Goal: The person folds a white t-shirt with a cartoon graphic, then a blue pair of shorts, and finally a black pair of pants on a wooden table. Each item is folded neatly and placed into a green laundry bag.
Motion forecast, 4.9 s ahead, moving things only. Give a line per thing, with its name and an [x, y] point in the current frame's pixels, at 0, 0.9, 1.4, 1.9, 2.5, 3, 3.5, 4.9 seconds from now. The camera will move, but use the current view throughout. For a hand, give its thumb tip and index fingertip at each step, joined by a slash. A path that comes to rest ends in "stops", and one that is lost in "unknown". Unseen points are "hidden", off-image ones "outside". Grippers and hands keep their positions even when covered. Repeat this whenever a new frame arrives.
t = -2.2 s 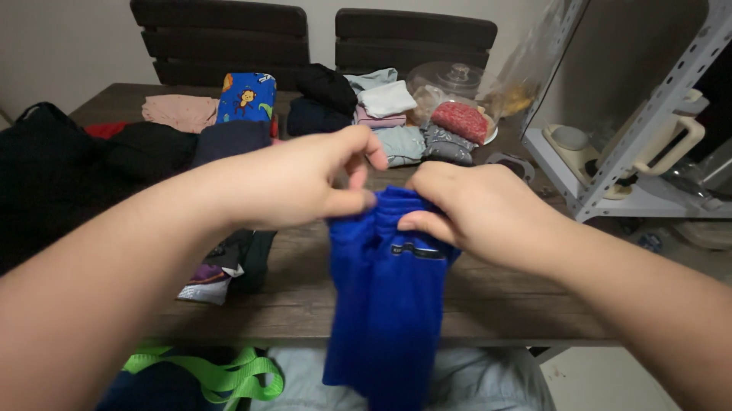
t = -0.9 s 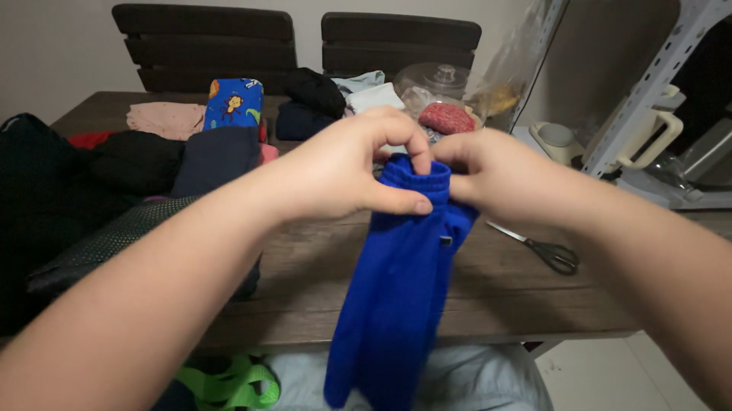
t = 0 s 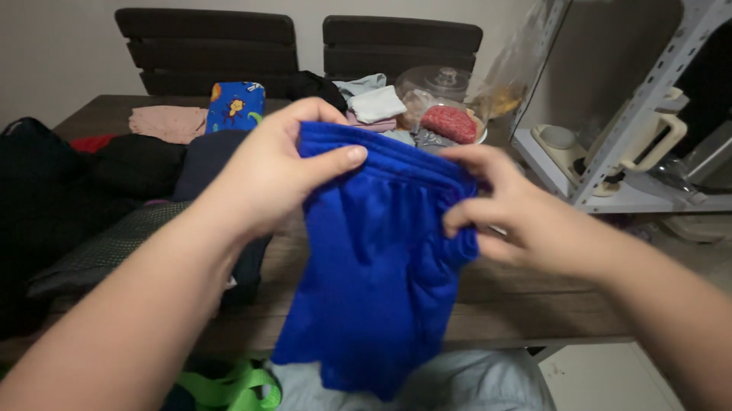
royal blue shorts: [377, 257] [315, 238] [386, 280] [462, 285] [400, 289] [398, 295] [411, 258] [336, 261]
left hand: [362, 155]/[347, 139] [345, 141]/[333, 115] [296, 226]/[305, 203] [421, 367]/[410, 349] [411, 229]/[385, 173] [390, 190]/[387, 182] [424, 130]/[421, 156] [315, 183]/[320, 162]
right hand: [460, 243]/[451, 243] [399, 229]/[401, 167] [481, 206]/[470, 200] [453, 227]/[448, 222] [469, 212]/[442, 171] [417, 230]/[386, 199] [401, 189]/[424, 105] unknown

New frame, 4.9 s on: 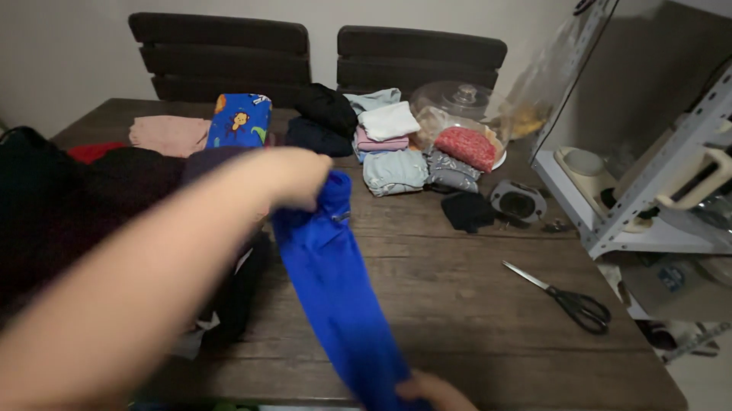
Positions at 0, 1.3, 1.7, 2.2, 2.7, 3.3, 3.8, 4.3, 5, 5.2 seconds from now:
royal blue shorts: [337, 291] [376, 306] [370, 294] [376, 301] [392, 317] [365, 283] [351, 282] [346, 286] [367, 274] [365, 276]
left hand: [318, 206]/[325, 182] [362, 299]/[372, 285] [353, 292]/[362, 290] [360, 291]/[367, 283] [369, 290]/[387, 283] [358, 286]/[366, 279] [353, 277]/[352, 275] [342, 258]/[341, 246] [367, 297]/[365, 277] [357, 299]/[360, 289]

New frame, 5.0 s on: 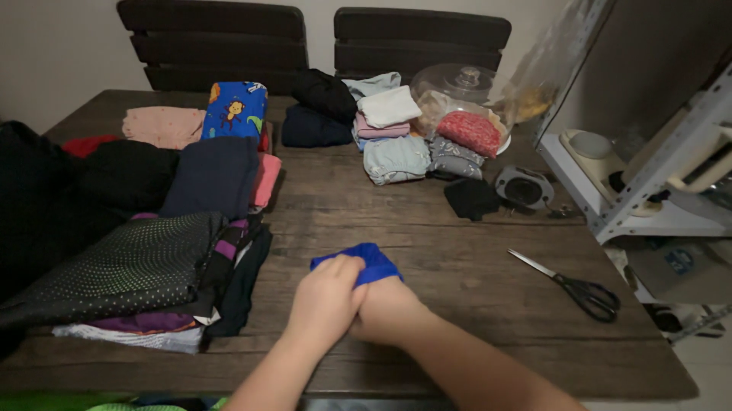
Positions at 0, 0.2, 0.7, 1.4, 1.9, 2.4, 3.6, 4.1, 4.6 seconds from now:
royal blue shorts: [364, 267] [361, 270] [364, 276] [370, 274] [361, 272] [363, 274] [158, 147] [150, 108] [150, 108]
left hand: [364, 291]/[361, 270] [354, 293]/[356, 283] [363, 329]/[358, 280] [365, 306]/[368, 279] [353, 305]/[364, 276] [333, 313]/[356, 278] unknown
right hand: [351, 315]/[338, 287] [345, 315]/[330, 291] [384, 325]/[382, 308] [386, 303]/[396, 281] [384, 306]/[372, 257] [384, 312]/[356, 273] [174, 162]/[155, 139] outside outside

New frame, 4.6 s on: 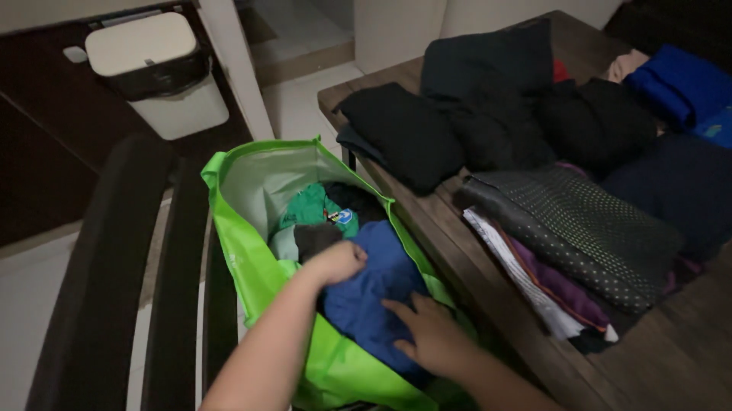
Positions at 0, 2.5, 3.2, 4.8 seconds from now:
black drawstring pants: [317, 239] [526, 248] [608, 318] outside
muted navy blue garment: [375, 295] [375, 327] stops
right hand: [397, 347]/[385, 304] [604, 378]/[600, 330] outside unknown

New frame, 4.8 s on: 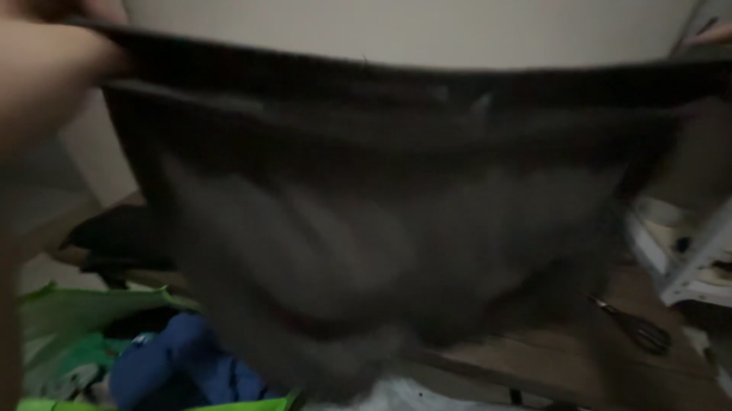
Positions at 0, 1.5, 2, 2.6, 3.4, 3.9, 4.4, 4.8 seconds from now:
black drawstring pants: [377, 205] [423, 359] [425, 347] [414, 347] [397, 351] [439, 357] [429, 358] [417, 356]
left hand: [48, 99]/[45, 104] [412, 303]/[419, 292] [402, 307]/[396, 295] [358, 296]/[344, 290] [268, 305]/[274, 296] [414, 323]/[417, 307] [415, 293]/[421, 294] [403, 284]/[410, 291]
right hand: [707, 48]/[667, 18] [421, 312]/[426, 307] [438, 299]/[443, 303] [452, 308]/[454, 299] [481, 310]/[488, 315] [482, 290]/[488, 300] [438, 333]/[425, 331] [443, 276]/[443, 285]

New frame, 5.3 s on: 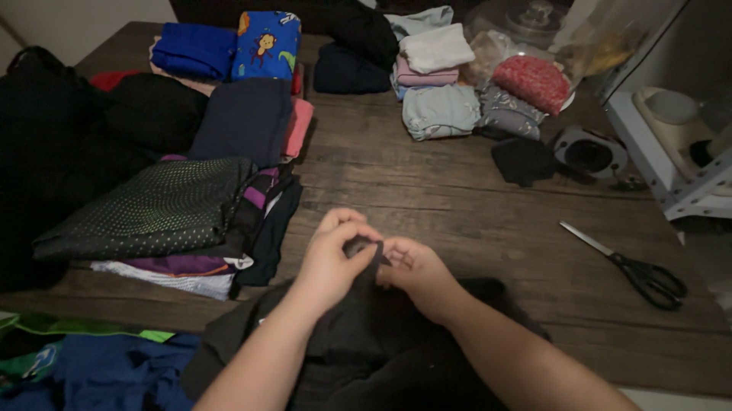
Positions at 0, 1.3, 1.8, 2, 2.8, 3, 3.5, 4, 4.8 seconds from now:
black drawstring pants: [377, 354] [375, 336] [378, 337] [381, 337] [380, 336] [378, 336] [380, 347] [382, 352] [376, 358]
left hand: [374, 250]/[378, 237] [384, 260]/[390, 259] [379, 272]/[378, 259] [369, 260]/[371, 251] [369, 267]/[359, 267] [344, 268]/[336, 275] [357, 296]/[371, 273] [366, 287]/[361, 291] [363, 276]/[356, 284]
right hand: [371, 270]/[372, 254] [399, 236]/[402, 247] [398, 241]/[390, 262] [385, 262]/[382, 263] [404, 268]/[410, 273] [433, 298]/[433, 295] [391, 321]/[399, 308] [412, 297]/[391, 289] [389, 283]/[376, 289]

